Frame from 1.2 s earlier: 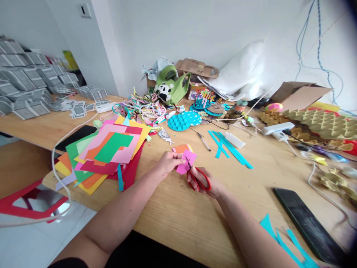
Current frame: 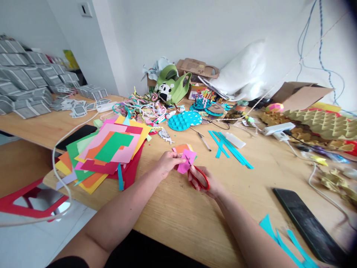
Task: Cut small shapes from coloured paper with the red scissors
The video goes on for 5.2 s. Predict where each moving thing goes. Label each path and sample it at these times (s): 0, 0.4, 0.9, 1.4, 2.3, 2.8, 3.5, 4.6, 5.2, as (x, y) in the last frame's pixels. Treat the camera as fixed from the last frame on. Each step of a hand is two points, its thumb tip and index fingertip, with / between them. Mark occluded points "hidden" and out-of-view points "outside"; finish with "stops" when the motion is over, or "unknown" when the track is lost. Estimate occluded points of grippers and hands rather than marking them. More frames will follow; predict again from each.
small pink paper piece: (186, 161) (186, 161) (186, 161) (186, 161) (186, 162) (186, 162) (186, 162) (182, 151) (181, 152)
left hand: (190, 161)/(187, 161) (188, 159)/(185, 160) (189, 160)/(187, 161) (188, 159)/(186, 160) (187, 160)/(185, 161) (186, 160)/(185, 161) (187, 159)/(185, 160) (182, 151)/(180, 151) (183, 155)/(183, 152)

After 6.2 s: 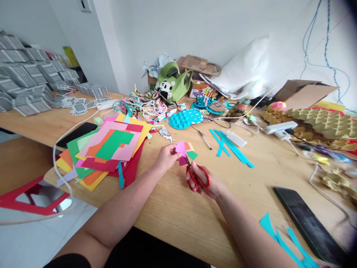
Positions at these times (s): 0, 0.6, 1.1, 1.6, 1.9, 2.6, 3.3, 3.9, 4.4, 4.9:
red scissors: (194, 172) (194, 171) (194, 172) (195, 170) (196, 171) (197, 171) (197, 170) (212, 160) (193, 161) (226, 163)
small pink paper piece: (181, 151) (181, 152) (180, 151) (182, 153) (182, 153) (183, 155) (184, 155) (174, 146) (168, 143) (180, 147)
L-shaped pink paper scrap: hidden hidden hidden hidden hidden hidden hidden (179, 161) (176, 160) (218, 166)
left hand: (183, 155)/(184, 150) (184, 155)/(185, 152) (181, 155)/(181, 153) (182, 157)/(183, 155) (182, 157)/(183, 155) (186, 159)/(187, 157) (189, 160)/(189, 158) (179, 150)/(179, 147) (173, 145)/(173, 143) (183, 153)/(182, 153)
right hand: (191, 161)/(187, 178) (190, 160)/(187, 176) (187, 162)/(187, 176) (186, 163)/(188, 177) (186, 164)/(189, 177) (188, 161)/(189, 175) (187, 161)/(191, 173) (201, 156)/(204, 160) (192, 158)/(191, 158) (213, 158)/(218, 162)

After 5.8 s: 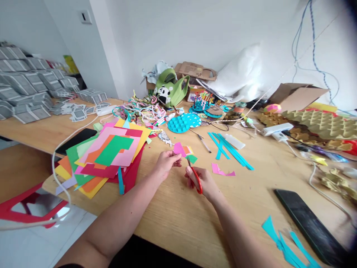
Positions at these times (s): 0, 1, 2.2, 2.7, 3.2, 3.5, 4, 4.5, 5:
small pink paper piece: (178, 150) (183, 154) stops
left hand: (185, 155)/(182, 157) (187, 160)/(187, 161) (188, 159)/(185, 163) stops

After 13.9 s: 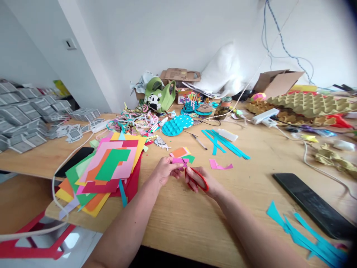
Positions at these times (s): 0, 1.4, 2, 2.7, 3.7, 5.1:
left hand: (186, 164)/(184, 166) (186, 165)/(186, 166) (186, 165)/(186, 166) (186, 165)/(186, 164) (186, 165)/(187, 167) (184, 161)/(179, 162)

